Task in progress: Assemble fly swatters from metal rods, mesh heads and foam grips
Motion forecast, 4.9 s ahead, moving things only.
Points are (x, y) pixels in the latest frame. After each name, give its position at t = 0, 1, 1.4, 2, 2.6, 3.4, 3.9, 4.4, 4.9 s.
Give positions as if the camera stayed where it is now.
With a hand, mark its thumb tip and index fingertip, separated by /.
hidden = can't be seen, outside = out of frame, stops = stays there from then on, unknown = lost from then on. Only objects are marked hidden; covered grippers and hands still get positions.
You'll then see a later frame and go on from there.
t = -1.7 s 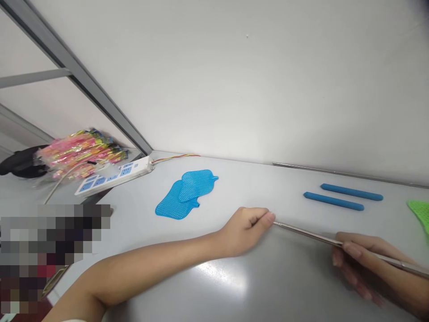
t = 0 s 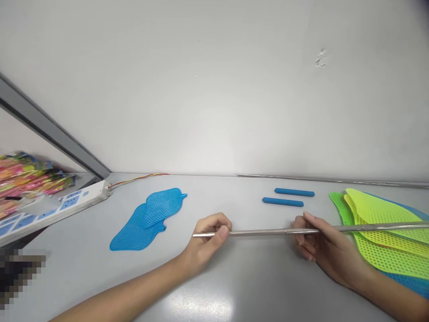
silver telescopic metal rod: (310, 231) (284, 271) (285, 282) (287, 293) (286, 294) (293, 292) (299, 266) (301, 240) (302, 267)
left hand: (226, 228)/(226, 239) (245, 287)/(234, 289) (244, 294)/(234, 294) (252, 308)/(240, 304) (254, 309)/(240, 304) (262, 307)/(251, 309) (259, 281)/(250, 292) (252, 254)/(268, 245) (246, 249)/(273, 284)
right hand: (305, 213)/(307, 243) (283, 263)/(280, 292) (287, 281)/(276, 298) (286, 294)/outside (284, 294)/outside (282, 293)/outside (284, 263)/(281, 293) (299, 221)/(288, 242) (295, 240)/(274, 273)

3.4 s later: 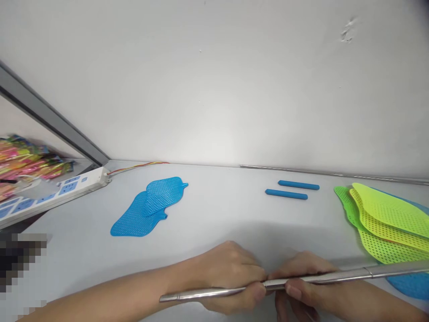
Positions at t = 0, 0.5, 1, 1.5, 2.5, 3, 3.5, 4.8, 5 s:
silver telescopic metal rod: (295, 281) (302, 257) (305, 232) (305, 258) (303, 268) (302, 255) (303, 246) (303, 244) (303, 249)
left hand: (262, 294)/(250, 295) (261, 271)/(251, 280) (254, 244)/(270, 236) (248, 239)/(274, 273) (256, 261)/(283, 275) (258, 254)/(279, 266) (250, 241)/(271, 240) (255, 250)/(273, 245) (256, 257)/(272, 245)
right hand: (284, 282)/(275, 315) (286, 253)/(282, 282) (302, 213)/(292, 233) (298, 232)/(275, 262) (297, 250)/(284, 293) (294, 235)/(282, 276) (289, 230)/(282, 262) (288, 230)/(278, 259) (290, 234)/(272, 259)

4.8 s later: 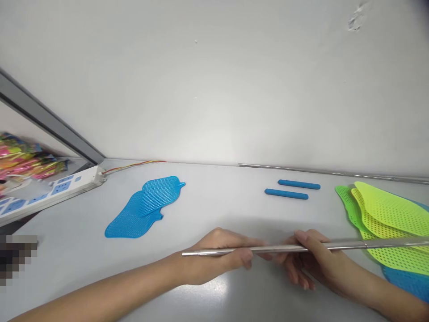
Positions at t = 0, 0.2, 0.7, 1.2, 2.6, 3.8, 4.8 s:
silver telescopic metal rod: (304, 248) (304, 253) (304, 254) (305, 255) (313, 224) (313, 232) (298, 281)
left hand: (254, 254)/(272, 248) (254, 261)/(272, 248) (258, 261)/(279, 246) (260, 261)/(279, 247) (217, 194)/(249, 201) (253, 261)/(252, 206) (251, 292)/(277, 299)
right hand: (288, 232)/(277, 263) (291, 236)/(271, 262) (290, 235)/(268, 260) (288, 237)/(267, 263) (300, 211)/(292, 229) (300, 219)/(297, 243) (291, 266)/(287, 307)

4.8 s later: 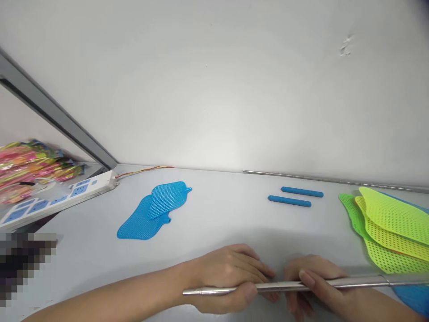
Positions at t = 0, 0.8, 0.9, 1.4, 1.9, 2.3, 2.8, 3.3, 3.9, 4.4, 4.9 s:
silver telescopic metal rod: (302, 286) (302, 285) (301, 283) (319, 269) (323, 264) (321, 261) (322, 259) (327, 254) (314, 261) (327, 273) (324, 298)
left hand: (256, 294)/(281, 304) (261, 281)/(283, 303) (258, 280)/(282, 305) (257, 257)/(273, 284) (258, 256)/(271, 284) (258, 256)/(273, 284) (257, 250)/(270, 283) (255, 256)/(263, 261) (257, 274)/(258, 281) (253, 281)/(250, 297) (257, 299)/(245, 303)
right hand: (294, 271)/(291, 312) (292, 273)/(289, 305) (292, 272)/(290, 304) (291, 255)/(288, 290) (291, 250)/(288, 286) (290, 248)/(287, 283) (293, 246)/(287, 281) (296, 243)/(295, 274) (301, 246)/(302, 279) (295, 259)/(290, 301) (297, 290)/outside

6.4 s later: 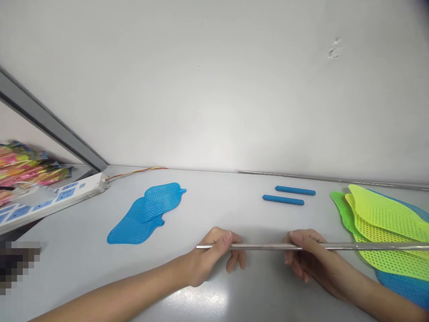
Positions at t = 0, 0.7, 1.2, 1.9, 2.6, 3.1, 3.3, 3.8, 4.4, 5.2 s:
silver telescopic metal rod: (320, 246) (318, 269) (319, 293) (318, 272) (318, 271) (317, 267) (318, 265) (319, 265) (320, 265) (315, 287)
left hand: (231, 231)/(246, 273) (239, 248)/(240, 289) (242, 268)/(233, 295) (248, 266)/(237, 294) (248, 262)/(237, 293) (247, 262)/(234, 290) (247, 260)/(234, 290) (248, 259)/(236, 292) (245, 255)/(234, 290) (244, 267)/(233, 295)
right hand: (289, 233)/(289, 257) (289, 257)/(285, 292) (292, 282)/(289, 317) (289, 260)/(291, 299) (289, 260)/(289, 296) (287, 256)/(288, 290) (287, 254)/(286, 288) (287, 252)/(283, 287) (287, 251)/(284, 291) (288, 282)/(284, 314)

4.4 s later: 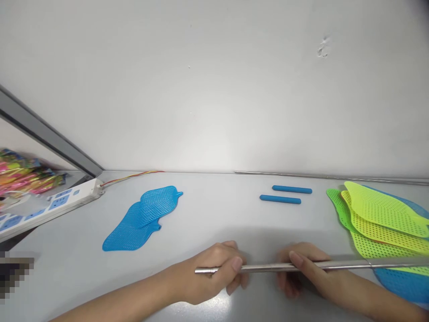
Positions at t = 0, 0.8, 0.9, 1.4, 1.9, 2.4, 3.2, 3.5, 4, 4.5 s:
silver telescopic metal rod: (318, 265) (313, 287) (314, 285) (315, 268) (308, 274) (308, 284) (321, 258) (321, 259) (322, 261) (317, 257)
left hand: (243, 258)/(233, 294) (242, 270)/(232, 299) (242, 268)/(233, 300) (248, 320)/(239, 306) (251, 287)/(236, 298) (255, 296)/(236, 306) (223, 232)/(232, 270) (228, 230)/(224, 269) (228, 238)/(228, 271) (236, 243)/(225, 256)
right hand: (285, 252)/(283, 293) (286, 283)/(284, 316) (285, 275)/(282, 312) (285, 264)/(290, 313) (279, 267)/(282, 313) (275, 277)/outside (283, 238)/(284, 274) (282, 239)/(283, 278) (283, 241)/(285, 282) (294, 242)/(296, 278)

